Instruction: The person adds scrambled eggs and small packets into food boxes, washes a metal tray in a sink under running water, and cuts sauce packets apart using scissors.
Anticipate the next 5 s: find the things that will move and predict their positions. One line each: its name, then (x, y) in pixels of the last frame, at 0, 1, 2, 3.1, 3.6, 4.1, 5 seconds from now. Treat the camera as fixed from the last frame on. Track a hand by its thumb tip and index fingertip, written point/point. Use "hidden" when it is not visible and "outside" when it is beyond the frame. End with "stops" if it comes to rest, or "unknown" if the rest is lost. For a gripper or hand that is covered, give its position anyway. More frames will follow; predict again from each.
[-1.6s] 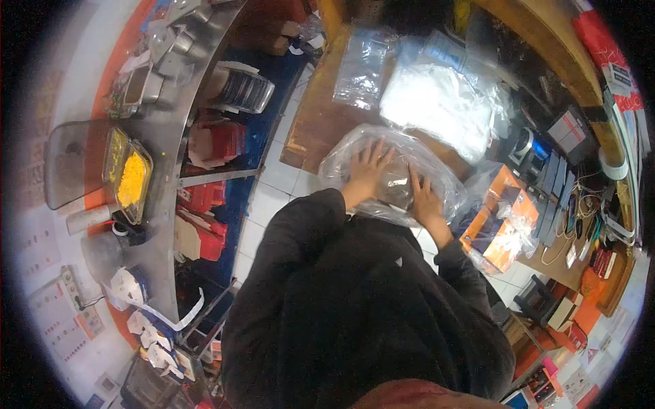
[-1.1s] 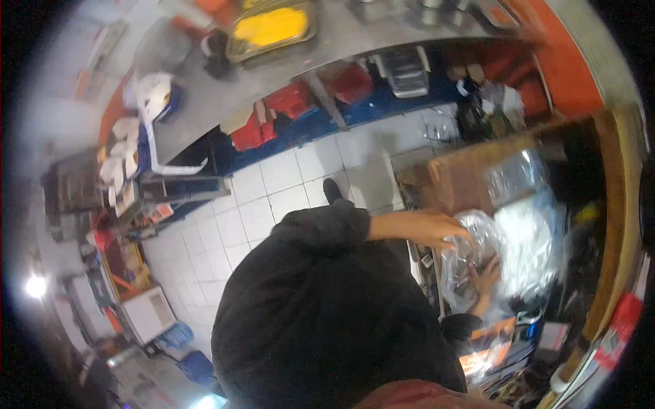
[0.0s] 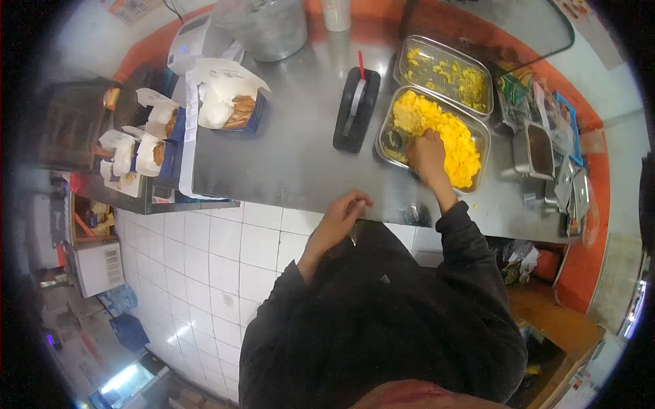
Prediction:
metal serving spoon: (394, 139) (401, 136) (397, 140) (304, 122) (305, 98) (318, 88) (344, 108)
food box with rice and sliced chicken: (229, 104) (229, 104) (229, 104) (257, 116) (268, 121) (261, 120) (263, 129)
left hand: (363, 202)/(368, 202) (382, 154)/(388, 164) (381, 154)/(387, 163) (259, 136)/(261, 131) (235, 118)/(233, 111) (233, 135)/(232, 132) (235, 136)/(233, 130)
right hand: (411, 149)/(417, 146) (411, 150)/(411, 148) (403, 145)/(408, 152) (301, 137)/(299, 133) (297, 126)/(299, 110) (303, 106)/(300, 93) (245, 122)/(240, 122)

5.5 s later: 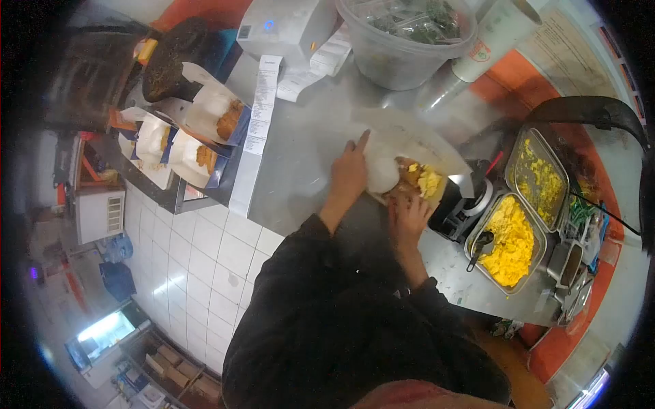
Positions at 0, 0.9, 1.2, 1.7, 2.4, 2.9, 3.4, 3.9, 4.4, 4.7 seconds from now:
food box with rice and sliced chicken: (406, 172) (429, 135) stops
food box with rice and fried cutlet: (218, 113) (221, 109) (219, 105) (308, 116) (397, 207) (376, 201) (375, 202) (375, 202) (375, 202) (383, 206)
food box with rice and fried cutlet: (194, 157) (197, 154) (209, 153) (210, 157) (345, 108) (348, 97) stops
food box with rice and chicken strips: (152, 140) (152, 140) (152, 140) (152, 140) (152, 140) (161, 139) (159, 141) (161, 136) (293, 151) (307, 144)
food box with rice and chicken strips: (130, 143) (130, 143) (130, 143) (130, 143) (130, 143) (130, 143) (139, 142) (139, 144) (142, 135) (153, 158)
left hand: (360, 156)/(365, 131) (171, 164)/(166, 163) (179, 155)/(177, 156) (181, 149)/(182, 148) (310, 105)/(307, 107) (133, 154)/(129, 156) (121, 139)/(118, 136) (128, 131)/(128, 128) (125, 136)/(125, 133) (130, 152)/(132, 144)
right hand: (392, 202)/(400, 192) (237, 119)/(251, 112) (240, 102)/(246, 102) (356, 135)/(363, 135) (430, 230)/(436, 228) (365, 203)/(378, 197) (158, 156)/(168, 137) (179, 133)/(181, 132) (316, 180)/(317, 184) (345, 206)/(351, 203)

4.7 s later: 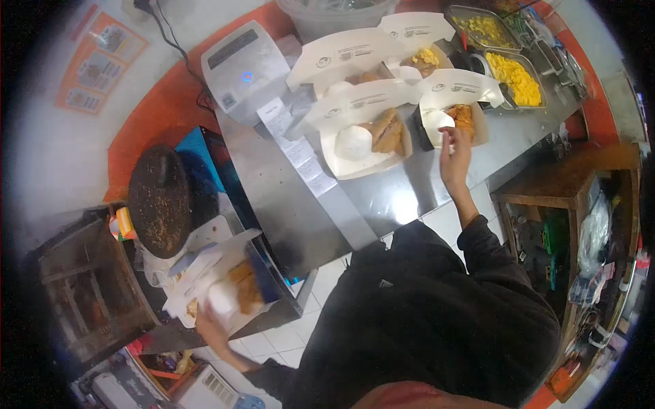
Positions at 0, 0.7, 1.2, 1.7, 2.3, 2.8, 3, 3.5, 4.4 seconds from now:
metal serving spoon: hidden (514, 91) (507, 69) (509, 97) (520, 81) (476, 107) (473, 105) (504, 63) (515, 98)
food box with rice and chicken strips: (231, 292) (421, 181) stops
left hand: (207, 306)/(200, 299) (426, 172)/(416, 189) (507, 98)/(512, 111) (508, 104)/(512, 112) (513, 113)/(516, 121) (517, 139)/(516, 141) (514, 138)/(513, 141) (513, 108)/(517, 114) (514, 106)/(516, 112)
right hand: (443, 136)/(441, 132) (520, 100)/(523, 99) (513, 86)/(512, 78) (525, 109)/(519, 105) (533, 92)/(524, 92) (495, 129)/(489, 113) (496, 130)/(488, 109) (512, 80)/(510, 79) (531, 107)/(525, 103)

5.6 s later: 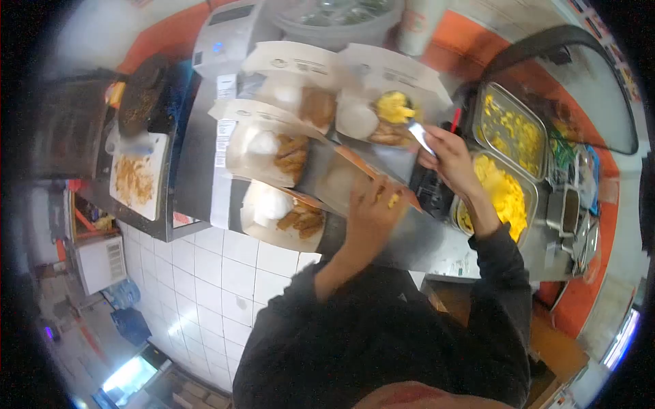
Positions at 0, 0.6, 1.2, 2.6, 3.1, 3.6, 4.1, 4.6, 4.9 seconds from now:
metal serving spoon: (403, 116) (328, 80) (505, 182) (499, 211) (335, 156) (285, 140) (501, 145) (481, 195) (472, 199)
food box with rice and fried cutlet: (355, 184) (355, 183) (367, 190) stops
food box with rice and chicken strips: (283, 215) (283, 215) (283, 215) (283, 215) (283, 215) (287, 214) (272, 208) stops
left hand: (398, 206)/(401, 193) (395, 204)/(399, 191) (455, 250)/(454, 224) (436, 262)/(443, 227) (323, 246)/(329, 227) (261, 200)/(257, 195) (327, 218)/(330, 202) (473, 242)/(468, 233) (466, 230)/(461, 217)
right hand: (428, 133)/(413, 127) (346, 101)/(336, 90) (507, 197)/(503, 190) (503, 233)/(498, 232) (368, 178)/(354, 170) (318, 164)/(298, 142) (508, 182)/(502, 167) (485, 214)/(485, 205) (480, 217)/(481, 210)

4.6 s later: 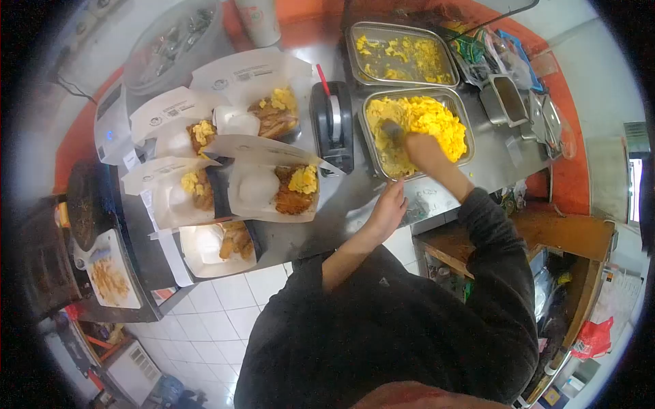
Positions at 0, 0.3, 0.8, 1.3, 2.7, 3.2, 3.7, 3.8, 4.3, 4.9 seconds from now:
metal serving spoon: (393, 131) (385, 140) (387, 152) (400, 143) (393, 148) (399, 145) (399, 150) (397, 152) (393, 150) (385, 149)
left hand: (401, 180)/(398, 174) (387, 172)/(382, 162) (379, 171)/(378, 158) stops
right hand: (407, 147)/(403, 138) (403, 152)/(401, 144) (410, 169)/(401, 160) (416, 167)/(412, 157) (403, 153)/(400, 154) (416, 156)/(412, 158) (410, 163)/(408, 163) (409, 164)/(407, 164) (403, 167)/(401, 166) (394, 168)/(390, 163)

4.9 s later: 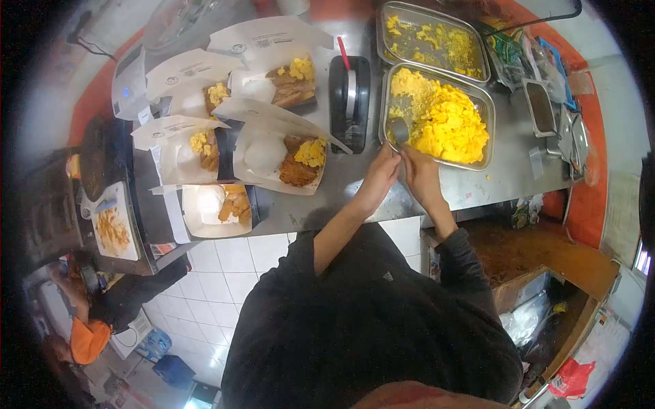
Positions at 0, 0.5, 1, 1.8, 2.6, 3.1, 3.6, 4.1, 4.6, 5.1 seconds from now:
metal serving spoon: (399, 133) (420, 122) (226, 192) (402, 108) hidden hidden hidden hidden hidden hidden
small clear packet of green sauce: hidden hidden hidden hidden hidden hidden (149, 92) (192, 124) stops
small clear packet of green sauce: hidden hidden hidden hidden hidden hidden (214, 64) (268, 79) (260, 78) (260, 78)
left hand: (397, 157)/(391, 139) (402, 174)/(393, 152) (240, 259)/(246, 256) (198, 234)/(210, 240) (131, 211)/(133, 201) (105, 106)/(109, 101) (142, 73)/(149, 71) (176, 103)/(178, 102) (168, 12)/(167, 6) unknown
right hand: (406, 155)/(403, 149) (437, 148)/(430, 150) (252, 224)/(241, 204) (402, 153)/(408, 137) (205, 15)/(207, 6) (196, 39)/(200, 22) (182, 33)/(194, 24) (241, 75)/(242, 64) (199, 21)/(200, 16) unknown

